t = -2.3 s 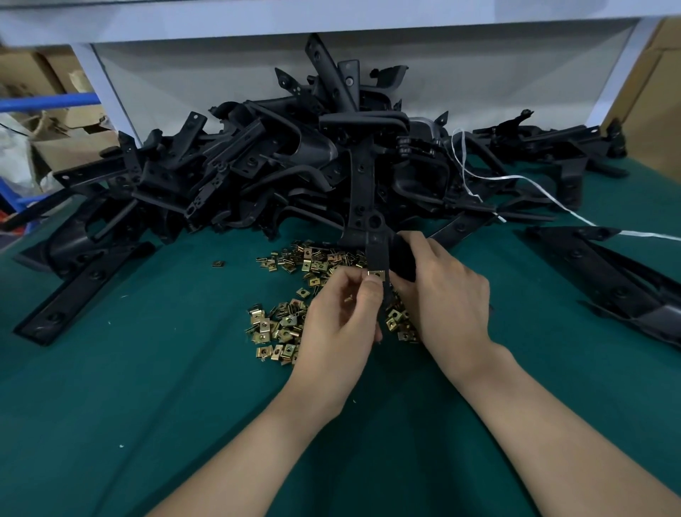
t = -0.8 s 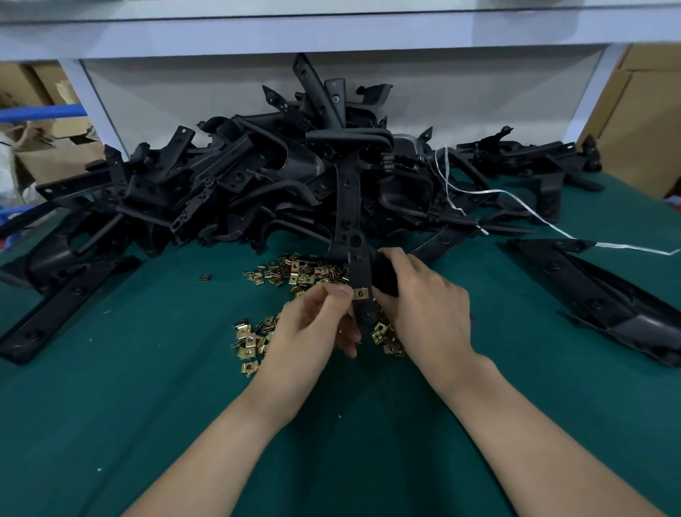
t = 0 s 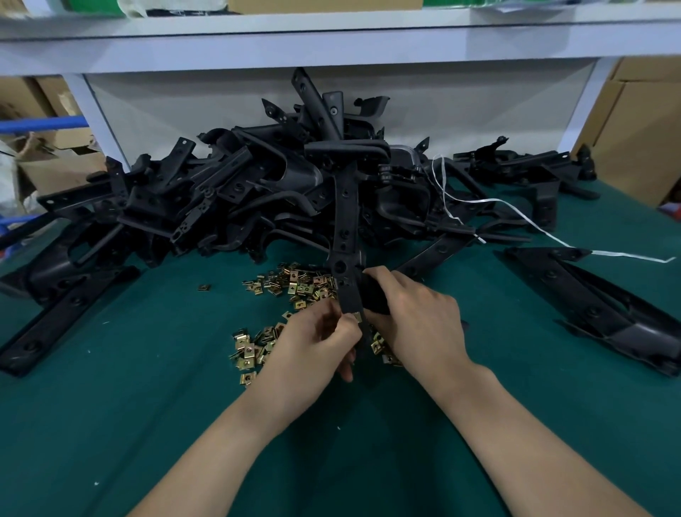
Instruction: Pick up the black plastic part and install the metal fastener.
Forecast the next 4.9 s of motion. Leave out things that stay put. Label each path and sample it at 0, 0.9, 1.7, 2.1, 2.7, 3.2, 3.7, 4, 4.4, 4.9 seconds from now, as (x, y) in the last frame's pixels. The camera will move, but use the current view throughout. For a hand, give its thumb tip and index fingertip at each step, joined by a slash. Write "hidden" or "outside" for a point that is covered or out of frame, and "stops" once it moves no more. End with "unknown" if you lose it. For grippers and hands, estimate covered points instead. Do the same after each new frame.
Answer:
black plastic bracket: (360, 296) (359, 295) (374, 284) stops
brass clip fastener: (354, 318) (353, 317) (365, 302) (362, 304) (366, 301) stops
brass clip fastener: (203, 287) (203, 287) (203, 287) (203, 287) (203, 287) (203, 287) (212, 292) (216, 294) (221, 297) (257, 299)
left hand: (352, 314)/(357, 334) (356, 314)/(361, 333) (336, 299)/(352, 321) (349, 312)/(354, 314) (355, 327)/(336, 315) (334, 326)/(290, 285) (256, 271)/(265, 283) (208, 299)/(207, 282) (208, 303)/(205, 275) (231, 288)/(229, 290)
right hand: (362, 310)/(369, 276) (357, 312)/(359, 280) (363, 295)/(374, 266) (363, 298)/(375, 268) (366, 294)/(377, 263) (364, 291)/(377, 267) stops

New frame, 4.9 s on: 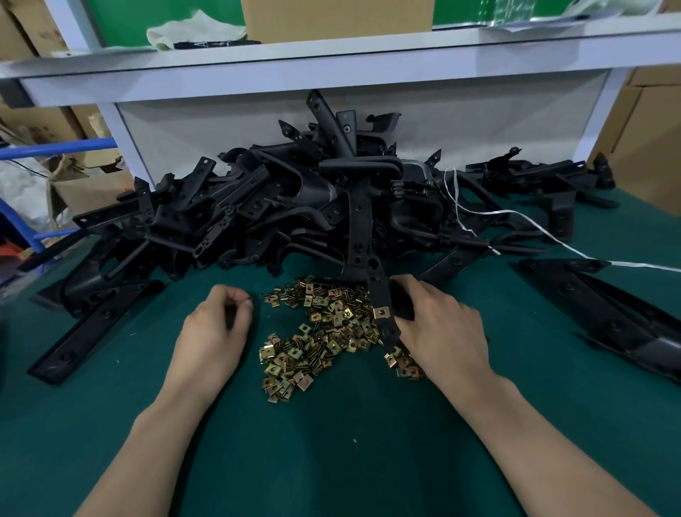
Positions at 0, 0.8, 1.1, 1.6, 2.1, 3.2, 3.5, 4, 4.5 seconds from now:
black plastic bracket: (389, 297) (388, 299) (388, 300) (386, 306) (384, 305) (427, 246) (434, 241) (377, 309) (367, 307)
brass clip fastener: (381, 312) (381, 315) (381, 316) (377, 324) (376, 323) (460, 238) (470, 235) (375, 314) (357, 328)
brass clip fastener: (274, 312) (361, 317) (363, 317) (340, 302) (337, 304) (342, 308) (337, 307) (334, 296) (334, 299)
left hand: (250, 301)/(248, 304) (364, 330)/(366, 316) (363, 325)/(369, 308) (337, 303)/(346, 300) (330, 298)/(343, 326) (332, 298)/(345, 327) (332, 299)/(346, 322) (329, 300)/(337, 290) (328, 299)/(336, 289)
right hand: (378, 305)/(390, 284) (378, 312)/(386, 283) (380, 312)/(385, 283) (381, 319)/(385, 287) (381, 319)/(383, 290) (418, 255)/(400, 291) (426, 249)/(404, 283) (358, 316)/(370, 293) (368, 316)/(375, 282)

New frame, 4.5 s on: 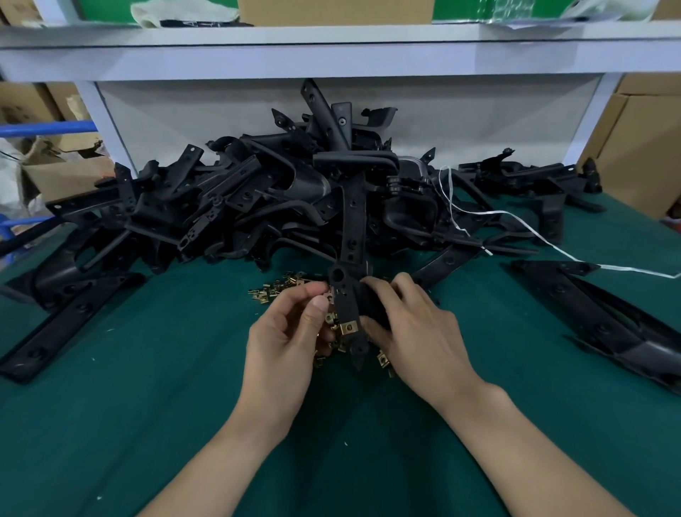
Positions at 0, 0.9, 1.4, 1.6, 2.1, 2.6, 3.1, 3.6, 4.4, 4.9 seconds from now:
black plastic bracket: (360, 306) (356, 307) (343, 302) (342, 301) (340, 302) (336, 301) (334, 301) (336, 302) (334, 302) (358, 278)
brass clip fastener: (349, 327) (343, 332) hidden hidden hidden hidden hidden hidden hidden (317, 299)
brass clip fastener: (329, 297) (330, 295) (316, 310) (314, 310) (313, 311) (308, 313) (306, 317) (308, 315) (310, 317) (338, 263)
left hand: (321, 297)/(330, 287) (325, 296)/(335, 292) (343, 306)/(346, 313) (337, 304)/(344, 318) (335, 306)/(340, 329) (331, 305)/(328, 332) (326, 308)/(321, 340) (331, 308)/(321, 347) (329, 313)/(313, 353) (337, 306)/(334, 284)
right hand: (361, 315)/(368, 280) (358, 322)/(367, 282) (350, 333)/(358, 289) (349, 334)/(357, 290) (347, 327)/(355, 290) (344, 326)/(355, 287) (340, 326)/(350, 290) (341, 323)/(352, 286) (340, 329)/(349, 288) (344, 306)/(366, 258)

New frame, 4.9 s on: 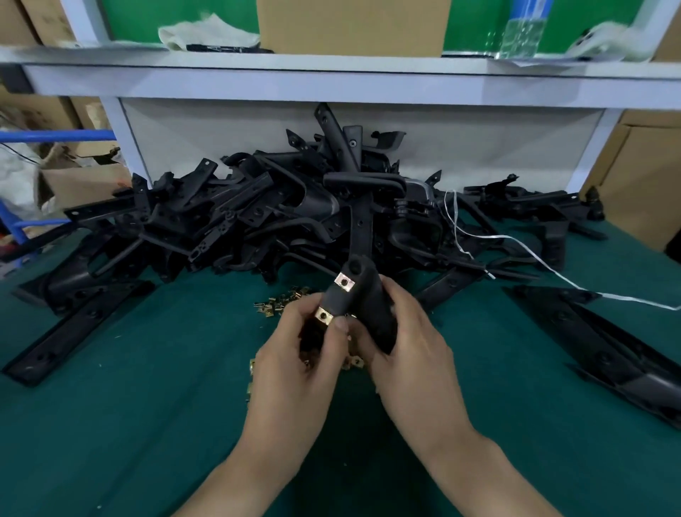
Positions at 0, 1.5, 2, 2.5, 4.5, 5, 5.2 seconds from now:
black plastic bracket: (364, 298) (374, 350) (374, 350) (372, 353) (411, 383) stops
brass clip fastener: (323, 317) (356, 335) (358, 333) (357, 336) (421, 331) stops
brass clip fastener: (345, 282) (400, 338) (400, 333) (399, 339) (380, 330) stops
left hand: (343, 326)/(341, 304) (357, 338)/(355, 315) (360, 341)/(355, 311) (351, 340)/(357, 318) (349, 362)/(367, 336) (354, 361)/(366, 336) (358, 359)/(369, 335)
right hand: (349, 325)/(372, 278) (387, 353)/(397, 329) (385, 348)/(396, 320) (381, 354)/(392, 331) unknown

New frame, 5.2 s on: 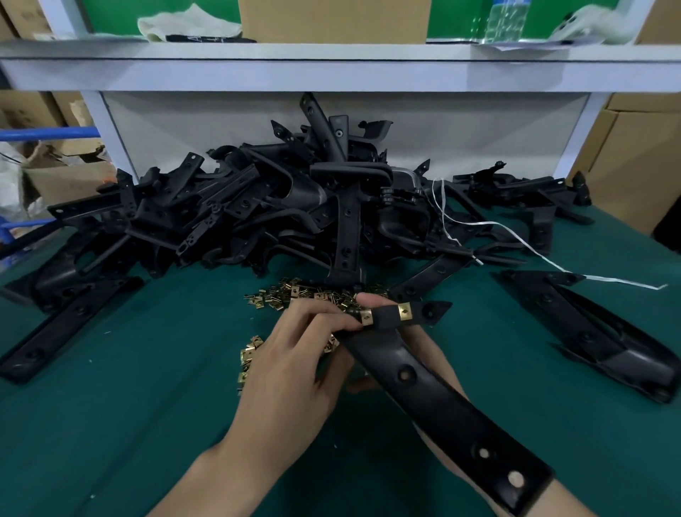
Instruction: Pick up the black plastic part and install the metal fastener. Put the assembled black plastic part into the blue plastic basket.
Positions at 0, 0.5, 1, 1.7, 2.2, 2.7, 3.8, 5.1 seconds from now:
black plastic bracket: (402, 365) (388, 334) outside hidden hidden hidden hidden hidden
brass clip fastener: (404, 311) (416, 298) outside hidden hidden hidden hidden hidden
brass clip fastener: (366, 317) (458, 306) outside hidden hidden hidden hidden hidden
black plastic bracket: (349, 221) (349, 221) (349, 221) (349, 221) (349, 221) (349, 221) (349, 221) (388, 259)
left hand: (344, 344)/(355, 321) (379, 291)/(388, 266) outside/(668, 366) unknown

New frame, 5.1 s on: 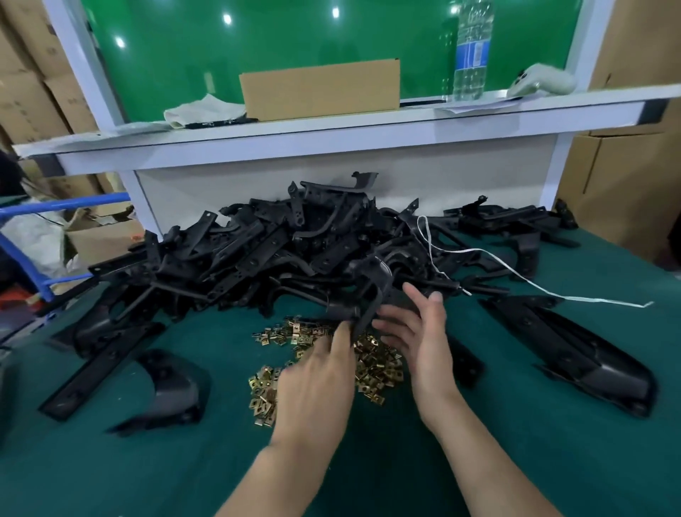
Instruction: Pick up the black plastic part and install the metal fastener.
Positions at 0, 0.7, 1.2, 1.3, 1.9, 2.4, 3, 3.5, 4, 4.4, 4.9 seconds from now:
black plastic bracket: (375, 293) (400, 352) (387, 362) (387, 361) (370, 355) (388, 362) (417, 366) (416, 383) stops
left hand: (351, 369)/(344, 338) (409, 420)/(396, 355) (311, 389)/(288, 350) (323, 385)/(298, 343) (323, 349)/(327, 335) (361, 374)/(353, 393) (378, 389)/(368, 411) (354, 379)/(351, 386) (332, 378)/(314, 341) (333, 372)/(327, 353) (319, 365)/(316, 353)
right hand: (427, 291)/(401, 282) (387, 313)/(367, 311) (360, 337)/(360, 349) (351, 353)/(364, 356) (344, 397)/(370, 374) (404, 387)/(391, 341) (472, 300)/(413, 302) (432, 310)/(438, 339) stops

